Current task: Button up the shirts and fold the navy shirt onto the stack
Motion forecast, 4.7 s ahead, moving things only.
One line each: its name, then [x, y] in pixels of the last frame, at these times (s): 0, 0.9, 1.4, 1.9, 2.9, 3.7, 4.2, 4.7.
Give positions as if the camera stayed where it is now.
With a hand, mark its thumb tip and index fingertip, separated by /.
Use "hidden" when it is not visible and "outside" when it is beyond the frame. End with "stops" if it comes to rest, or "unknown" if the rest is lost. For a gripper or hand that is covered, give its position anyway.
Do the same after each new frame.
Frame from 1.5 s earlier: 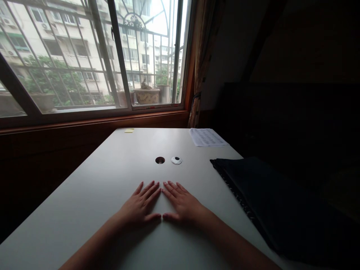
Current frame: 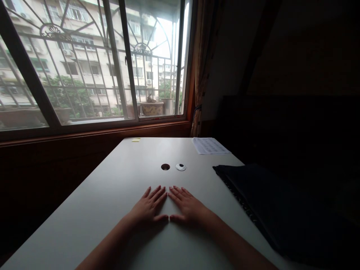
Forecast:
navy polo shirt: [280, 208] [280, 208] [280, 208] [280, 208] [287, 213] [188, 201] [184, 203] [184, 201]

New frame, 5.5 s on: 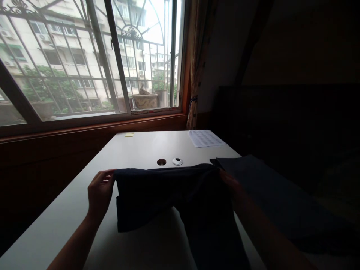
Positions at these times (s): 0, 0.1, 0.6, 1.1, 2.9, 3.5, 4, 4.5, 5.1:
navy polo shirt: [188, 195] [189, 197] [190, 204] [179, 226] [188, 204] [188, 208] [184, 212] [169, 211] [168, 212]
left hand: [116, 174]/[117, 172] [115, 173]/[115, 172] [141, 192]/[141, 175] [145, 192]/[145, 178] [124, 180]/[126, 180] [110, 177]/[109, 173] [164, 218]/[176, 205] [122, 184]/[128, 186] [124, 190]/[131, 192]
right hand: [216, 171]/[208, 169] [212, 168]/[205, 167] [204, 183]/[198, 172] [185, 210]/[183, 209] [212, 164]/[209, 163] [219, 166]/[219, 159] [185, 214]/[176, 202] [194, 211]/[185, 188] [185, 208]/[179, 203]

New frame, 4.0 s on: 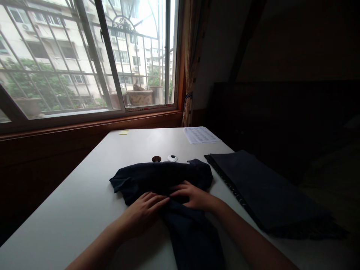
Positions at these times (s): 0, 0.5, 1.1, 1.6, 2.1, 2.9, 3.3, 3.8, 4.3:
navy polo shirt: [177, 206] [162, 205] [162, 207] [164, 207] [169, 211] [167, 227] [167, 229] [169, 226] [171, 226]
left hand: [159, 213]/[171, 200] [115, 181]/[122, 183] [117, 187]/[125, 189] [160, 220]/[161, 211] [124, 210]/[119, 224] [150, 204]/[157, 191] [151, 202]/[156, 191] [144, 193]/[141, 193] [138, 194]/[141, 191]
right hand: [179, 208]/[171, 197] [188, 205]/[180, 183] [180, 203]/[174, 198] [177, 228]/[167, 216] unknown

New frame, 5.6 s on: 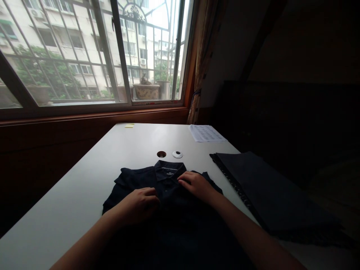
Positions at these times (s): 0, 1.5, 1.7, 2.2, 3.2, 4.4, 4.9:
navy polo shirt: [172, 221] [169, 208] [169, 205] [169, 199] [169, 201] [169, 199] [168, 197]
left hand: [154, 207]/[162, 207] [172, 173]/[172, 174] [171, 173]/[171, 174] [169, 171]/[169, 174] [168, 175]/[168, 173] [168, 172]/[166, 173] [167, 171]/[167, 173]
right hand: [181, 182]/[177, 182] [175, 174]/[175, 165] [177, 174]/[174, 164] [181, 166]/[180, 164] [175, 170]/[171, 170] stops

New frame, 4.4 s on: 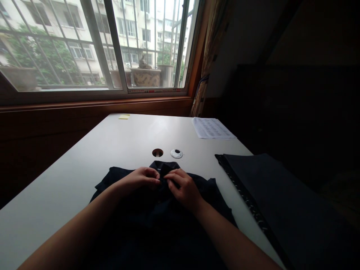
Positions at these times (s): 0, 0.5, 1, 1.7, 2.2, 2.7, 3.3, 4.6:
left hand: [160, 183]/[158, 183] [159, 182]/[159, 182] [158, 181]/[158, 181] [157, 180]/[158, 179] [158, 183]/[159, 181] [159, 182]/[158, 180] [161, 178]/[158, 177] [161, 179]/[158, 174]

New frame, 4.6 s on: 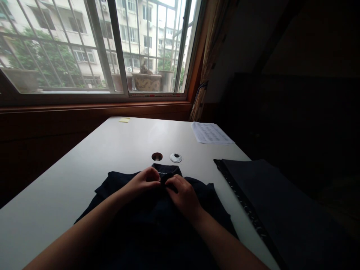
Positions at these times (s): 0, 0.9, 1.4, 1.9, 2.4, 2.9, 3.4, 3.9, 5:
left hand: [161, 184]/[158, 178] [162, 183]/[158, 182] [161, 185]/[161, 185] [163, 183]/[164, 179] [163, 186]/[168, 178] [155, 177]/[155, 178] [154, 173]/[153, 175] [161, 183]/[159, 187] [160, 188]/[160, 186]
right hand: [168, 187]/[166, 187] [170, 185]/[168, 187] [171, 185]/[169, 187] [172, 181]/[174, 181] [178, 182]/[175, 166] [177, 183]/[171, 183] [165, 193]/[156, 180] [170, 183]/[167, 182] [165, 192]/[164, 191]

